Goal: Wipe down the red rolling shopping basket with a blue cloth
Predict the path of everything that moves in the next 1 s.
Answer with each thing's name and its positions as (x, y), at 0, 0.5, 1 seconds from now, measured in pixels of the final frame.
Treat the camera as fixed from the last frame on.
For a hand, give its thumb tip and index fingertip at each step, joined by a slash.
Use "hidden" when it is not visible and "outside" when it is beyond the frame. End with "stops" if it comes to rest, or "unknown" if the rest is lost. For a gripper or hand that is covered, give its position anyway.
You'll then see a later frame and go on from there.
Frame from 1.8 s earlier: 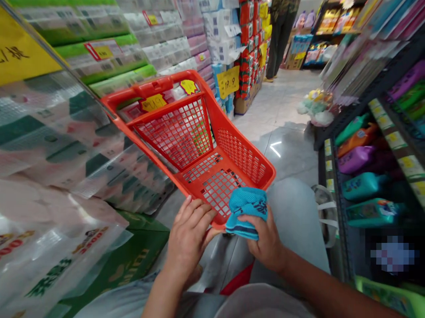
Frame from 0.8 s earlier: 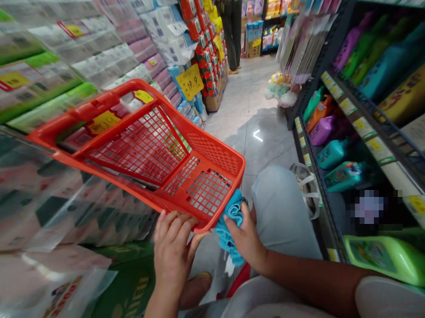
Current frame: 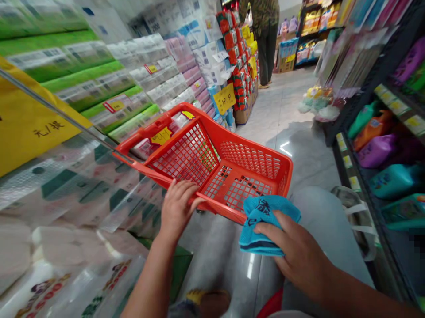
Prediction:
red rolling shopping basket: (211, 166) (197, 170) (197, 182)
blue cloth: (266, 223) (263, 191) (261, 188)
left hand: (208, 200)/(205, 191) (207, 192)/(206, 188) (181, 209)/(178, 201)
right hand: (278, 240)/(255, 229) (268, 205)/(253, 201) (268, 201)/(257, 197)

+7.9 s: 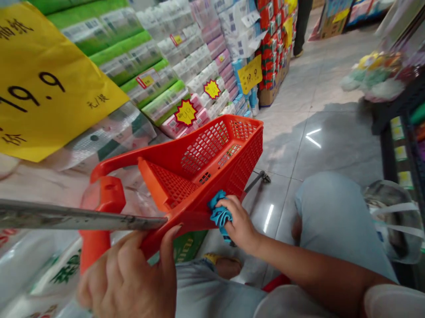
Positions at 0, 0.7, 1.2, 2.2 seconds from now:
red rolling shopping basket: hidden (191, 171) (170, 171) (185, 175)
blue cloth: (221, 214) (232, 218) (231, 199) (235, 237)
right hand: (227, 225)/(213, 210) (233, 210)/(230, 199) (228, 203)/(225, 187) (262, 239)/(217, 223)

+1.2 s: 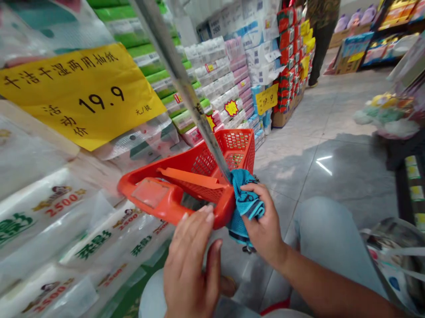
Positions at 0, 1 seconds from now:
red rolling shopping basket: (203, 172) (210, 178)
blue cloth: (245, 205) (252, 230)
left hand: (211, 239)/(210, 215) (192, 231)/(164, 198)
right hand: (242, 208)/(242, 193) (274, 237)/(240, 216)

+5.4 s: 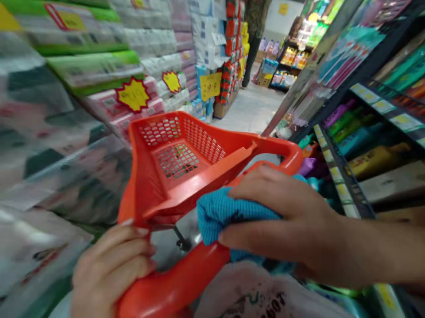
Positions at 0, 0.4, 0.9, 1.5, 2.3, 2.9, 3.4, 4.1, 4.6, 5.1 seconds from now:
red rolling shopping basket: (189, 181) (192, 173) (201, 171) (197, 164) (187, 157) (192, 147) (196, 147) (197, 144) (189, 147) (185, 146)
blue cloth: (236, 221) (271, 184) (303, 231) (293, 171) (234, 155) (197, 179) (205, 184) (221, 169) (205, 186) (220, 173)
left hand: outside/(154, 270) outside/(219, 266) (212, 238)/(199, 195) (219, 189)/(205, 178) (151, 207)/(153, 201) (153, 223)/(156, 215) (158, 219)/(156, 218) (178, 200)/(165, 211) (176, 200)/(161, 210) (165, 204)/(154, 211)
right hand: (243, 247)/(223, 246) (273, 188)/(261, 174) (292, 237)/(283, 229) (279, 181)/(276, 170) (223, 162)/(214, 159) (191, 187)/(181, 187) (205, 186)/(203, 183) (223, 165)/(229, 159) (210, 186)/(213, 173) (219, 176)/(223, 166)

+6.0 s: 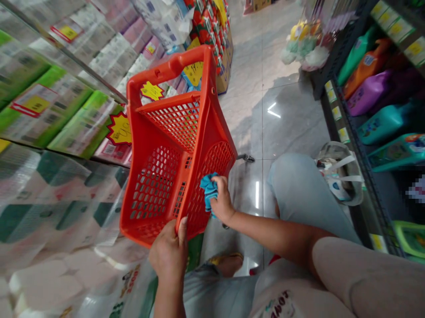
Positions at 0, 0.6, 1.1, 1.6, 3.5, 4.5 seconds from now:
red rolling shopping basket: (178, 159) (177, 159) (176, 166) (169, 180) (162, 185) (163, 175)
blue cloth: (209, 190) (210, 237) (226, 183) hidden (223, 168) (212, 172)
left hand: (180, 221)/(179, 226) (181, 218)/(178, 222) (178, 231)/(176, 236) (182, 218)/(180, 227) (174, 221)/(174, 227) (195, 224)/(191, 217)
right hand: (213, 205)/(207, 189) (209, 220)/(209, 213) (225, 173)/(226, 172) unknown

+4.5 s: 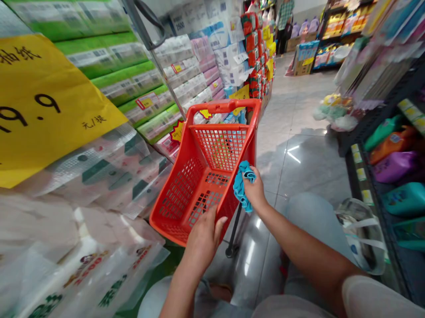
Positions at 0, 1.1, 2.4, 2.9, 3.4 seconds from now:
red rolling shopping basket: (209, 172) (224, 165) (233, 161) (224, 163) (219, 164)
blue cloth: (244, 184) (249, 219) (257, 236) (286, 206) (255, 193)
left hand: (222, 220)/(218, 214) (211, 227)/(209, 224) (243, 216)/(241, 205) (244, 198)/(239, 186) (235, 190)/(233, 183)
right hand: (242, 181)/(242, 169) (257, 227)/(245, 218) (260, 239)/(253, 228) (287, 211)/(281, 201) (259, 199)/(252, 190)

